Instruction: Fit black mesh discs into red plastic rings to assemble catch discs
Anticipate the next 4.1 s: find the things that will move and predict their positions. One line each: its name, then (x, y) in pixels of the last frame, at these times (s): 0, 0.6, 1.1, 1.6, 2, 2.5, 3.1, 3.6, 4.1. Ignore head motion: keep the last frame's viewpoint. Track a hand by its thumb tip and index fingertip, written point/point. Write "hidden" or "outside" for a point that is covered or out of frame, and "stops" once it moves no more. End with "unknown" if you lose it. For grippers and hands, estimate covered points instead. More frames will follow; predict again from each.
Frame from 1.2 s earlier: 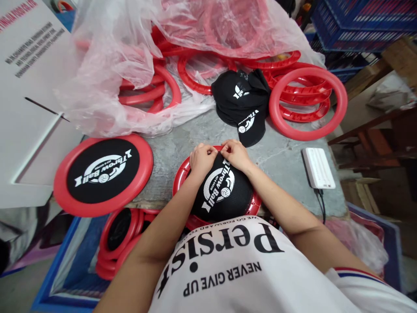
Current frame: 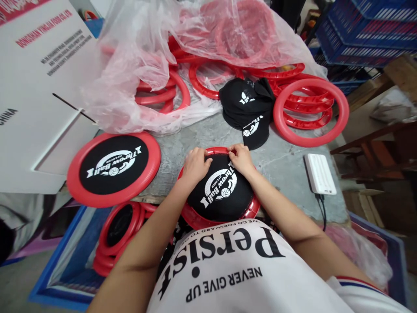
left hand: (209, 159)/(208, 155) (219, 153)/(222, 152) (219, 153)/(221, 153) (219, 152)/(220, 153) (218, 150)/(220, 153) (216, 151)/(219, 151) (210, 156)/(213, 153) (213, 154)/(215, 155) (213, 153)/(215, 154)
right hand: (231, 152)/(226, 151) (227, 151)/(225, 153) (227, 153)/(227, 155) (227, 151)/(227, 153) (228, 151)/(228, 153) (228, 150)/(226, 153) (221, 152)/(219, 153) stops

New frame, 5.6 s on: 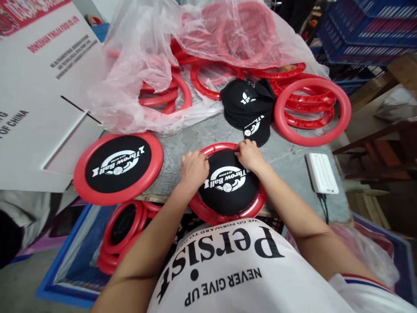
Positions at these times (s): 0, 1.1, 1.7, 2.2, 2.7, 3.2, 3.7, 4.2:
left hand: (205, 161)/(207, 161) (220, 153)/(220, 154) (219, 151)/(219, 153) (217, 149)/(219, 152) (211, 151)/(214, 151) (212, 162)/(211, 161) (211, 153)/(210, 156) (210, 152)/(210, 155)
right hand: (236, 153)/(235, 151) (229, 149)/(227, 151) (228, 151)/(228, 153) (228, 150)/(229, 152) (228, 148)/(227, 150) (225, 151)/(224, 151) (222, 149)/(220, 150) (219, 151)/(220, 153)

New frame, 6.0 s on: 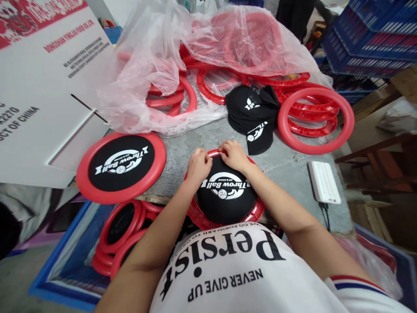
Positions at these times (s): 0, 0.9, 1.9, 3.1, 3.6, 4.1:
left hand: (209, 159)/(209, 161) (206, 157)/(208, 159) (206, 157)/(207, 161) (221, 155)/(225, 157) (224, 157)/(226, 157) (221, 154)/(222, 156)
right hand: (222, 153)/(219, 152) (215, 153)/(215, 157) (216, 153)/(217, 157) (229, 156)/(229, 158) stops

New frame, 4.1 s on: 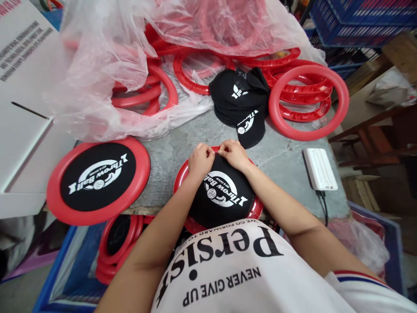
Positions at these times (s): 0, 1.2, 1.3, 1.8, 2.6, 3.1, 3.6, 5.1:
left hand: (211, 153)/(212, 155) (202, 158)/(207, 154) (200, 160)/(205, 156) (206, 156)/(208, 156) (204, 153)/(207, 157) (188, 157)/(194, 156) (199, 165)/(201, 164) (201, 154)/(202, 157)
right hand: (220, 152)/(220, 153) (221, 149)/(219, 150) (220, 149)/(218, 150) (212, 152)/(214, 155) (213, 149)/(214, 154) (219, 152)/(217, 151) (226, 160)/(227, 156) (210, 152)/(211, 155)

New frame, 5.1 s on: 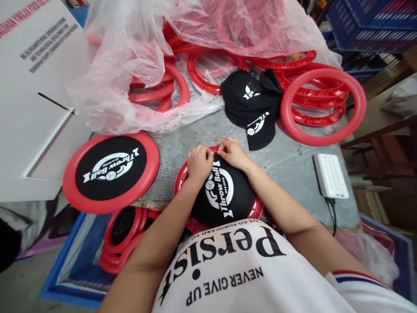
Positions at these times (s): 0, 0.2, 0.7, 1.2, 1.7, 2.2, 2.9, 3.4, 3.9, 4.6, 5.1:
left hand: (210, 153)/(211, 156) (209, 152)/(211, 156) (209, 151)/(211, 155) (202, 166)/(201, 166) (213, 161)/(211, 163) (211, 157)/(210, 160) stops
right hand: (219, 151)/(220, 155) (219, 150)/(219, 154) (219, 149)/(218, 153) (221, 153)/(219, 151) (232, 153)/(228, 151) (223, 155)/(223, 156) (223, 153)/(224, 156) stops

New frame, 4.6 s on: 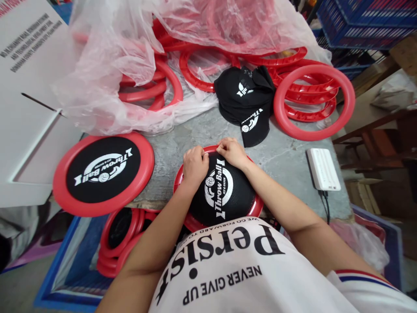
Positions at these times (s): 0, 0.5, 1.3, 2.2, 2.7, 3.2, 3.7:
left hand: (204, 155)/(204, 158) (204, 154)/(205, 158) (205, 157)/(208, 159) (202, 154)/(203, 157) (201, 153)/(204, 156) (194, 165)/(197, 165) (206, 156)/(212, 153)
right hand: (218, 148)/(219, 153) (218, 148)/(220, 153) (218, 147)/(219, 152) (210, 152)/(211, 155) (209, 149)/(211, 154) (216, 152)/(215, 152) (221, 153)/(219, 152)

